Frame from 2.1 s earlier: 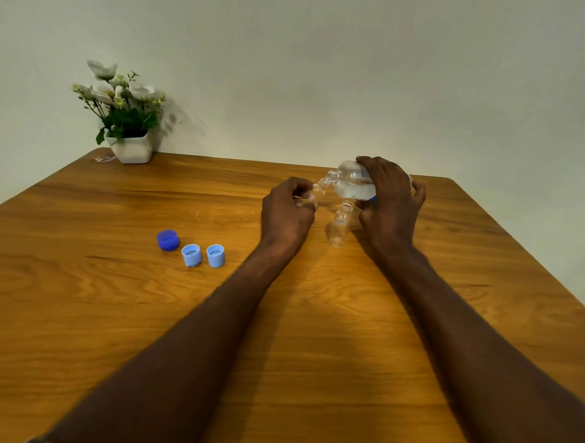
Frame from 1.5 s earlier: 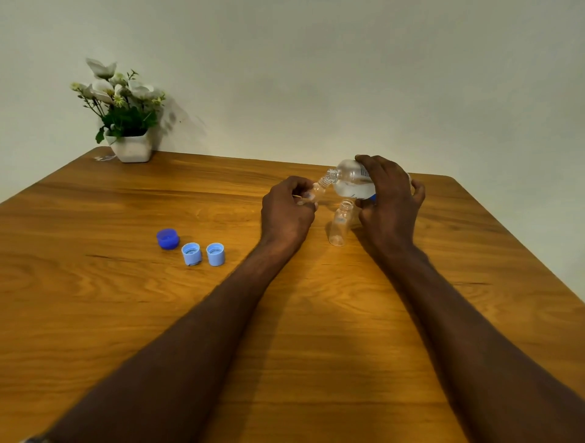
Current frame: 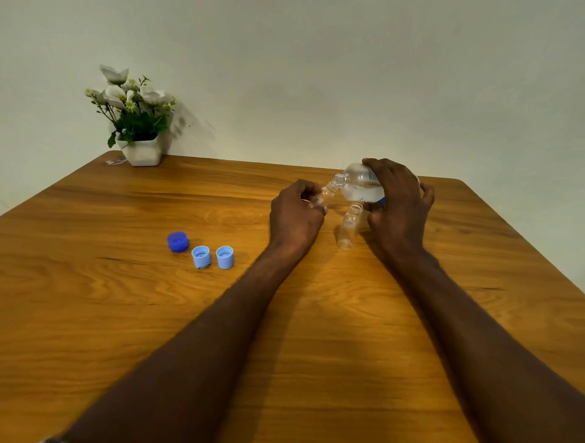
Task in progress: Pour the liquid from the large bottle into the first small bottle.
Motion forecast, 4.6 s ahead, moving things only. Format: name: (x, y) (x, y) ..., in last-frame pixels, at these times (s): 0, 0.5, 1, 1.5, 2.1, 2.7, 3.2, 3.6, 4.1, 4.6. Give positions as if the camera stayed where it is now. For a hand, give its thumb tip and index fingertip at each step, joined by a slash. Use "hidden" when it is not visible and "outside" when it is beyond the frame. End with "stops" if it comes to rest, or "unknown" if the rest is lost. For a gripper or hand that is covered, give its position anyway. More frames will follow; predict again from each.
right hand: (370, 206)/(372, 161) (370, 207)/(372, 162) (370, 206)/(371, 162) (372, 207)/(373, 161) (371, 207)/(372, 161) (373, 206)/(373, 161) (374, 205)/(373, 161) (369, 206)/(371, 161) (359, 205)/(370, 161) (351, 193)/(384, 154)

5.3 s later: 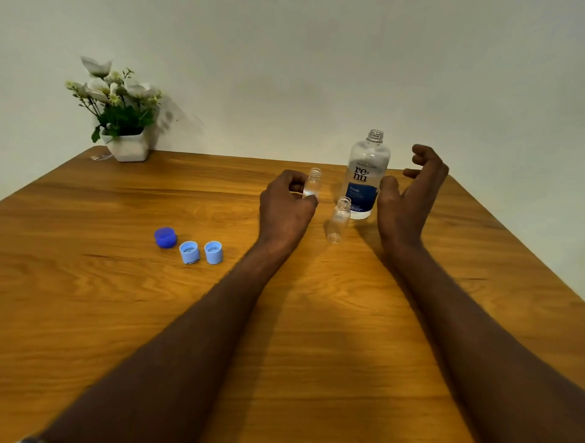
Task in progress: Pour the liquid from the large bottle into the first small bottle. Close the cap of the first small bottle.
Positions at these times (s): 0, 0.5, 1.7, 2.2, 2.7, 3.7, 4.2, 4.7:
small clear bottle: (312, 185) (296, 184) (174, 209) (254, 189) (272, 212) (268, 213) stops
light blue cap: (214, 252) (214, 252) (240, 223) (302, 167) (285, 178) (276, 190) stops
left hand: (316, 195)/(310, 179) (302, 192)/(296, 168) (180, 217)/(170, 192) (259, 198)/(252, 175) (277, 215)/(273, 198) (272, 220)/(268, 203) stops
right hand: (388, 182)/(414, 152) (388, 177)/(402, 145) (227, 233)/(228, 218) (298, 174)/(299, 155) (280, 186)/(285, 167) (278, 195)/(271, 179) stops

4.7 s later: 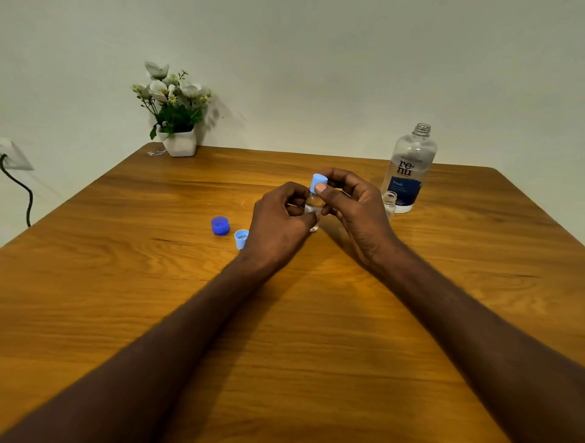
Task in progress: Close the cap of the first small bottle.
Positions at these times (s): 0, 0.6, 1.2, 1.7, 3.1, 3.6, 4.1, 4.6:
right hand: (321, 189)/(321, 174) (320, 190)/(319, 175) (316, 195)/(317, 180) (316, 196)/(319, 181) (315, 197)/(319, 182) (316, 196)/(317, 183) (315, 197)/(316, 182) (315, 199)/(309, 184)

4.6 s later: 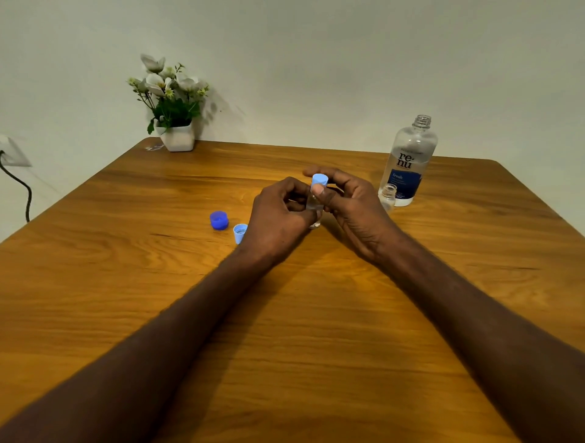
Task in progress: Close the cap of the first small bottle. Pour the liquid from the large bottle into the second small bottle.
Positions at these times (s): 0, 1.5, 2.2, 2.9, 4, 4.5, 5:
small clear bottle: (314, 204) (295, 197) (288, 201) stops
small clear bottle: (387, 199) (387, 199) (387, 199) (387, 199) (387, 199) (388, 201) (378, 172)
light blue cap: (319, 182) (298, 178) (289, 177) stops
light blue cap: (239, 233) (239, 233) (237, 237) (236, 241) (332, 229) hidden hidden
left hand: (318, 211)/(314, 197) (298, 200)/(295, 196) (282, 167)/(281, 169) (226, 173)/(230, 179) (329, 193)/(330, 187) (395, 204)/(384, 177) (387, 179)/(374, 160)
right hand: (313, 193)/(307, 178) (306, 186)/(304, 175) (316, 188)/(328, 158) (244, 250)/(224, 228) (441, 150)/(467, 141) (398, 170)/(412, 154) (396, 173)/(432, 138)

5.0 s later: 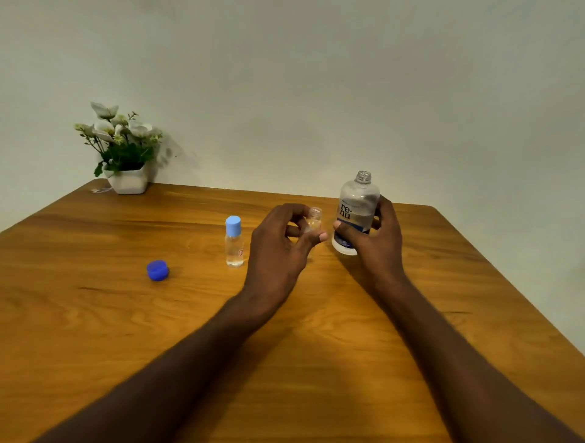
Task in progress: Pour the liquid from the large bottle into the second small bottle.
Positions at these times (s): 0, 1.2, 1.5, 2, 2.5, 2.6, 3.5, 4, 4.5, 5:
large clear Renu solution bottle: (356, 214) (338, 215) stops
small clear bottle: (312, 225) (297, 225) stops
left hand: (325, 229)/(313, 211) (309, 235)/(297, 211) (307, 234)/(295, 212) (308, 237)/(296, 216) stops
right hand: (338, 221)/(368, 190) (326, 237)/(343, 194) (330, 237)/(345, 196) (336, 239)/(345, 195) (343, 239)/(346, 193) (343, 238)/(346, 193) (349, 239)/(344, 191) stops

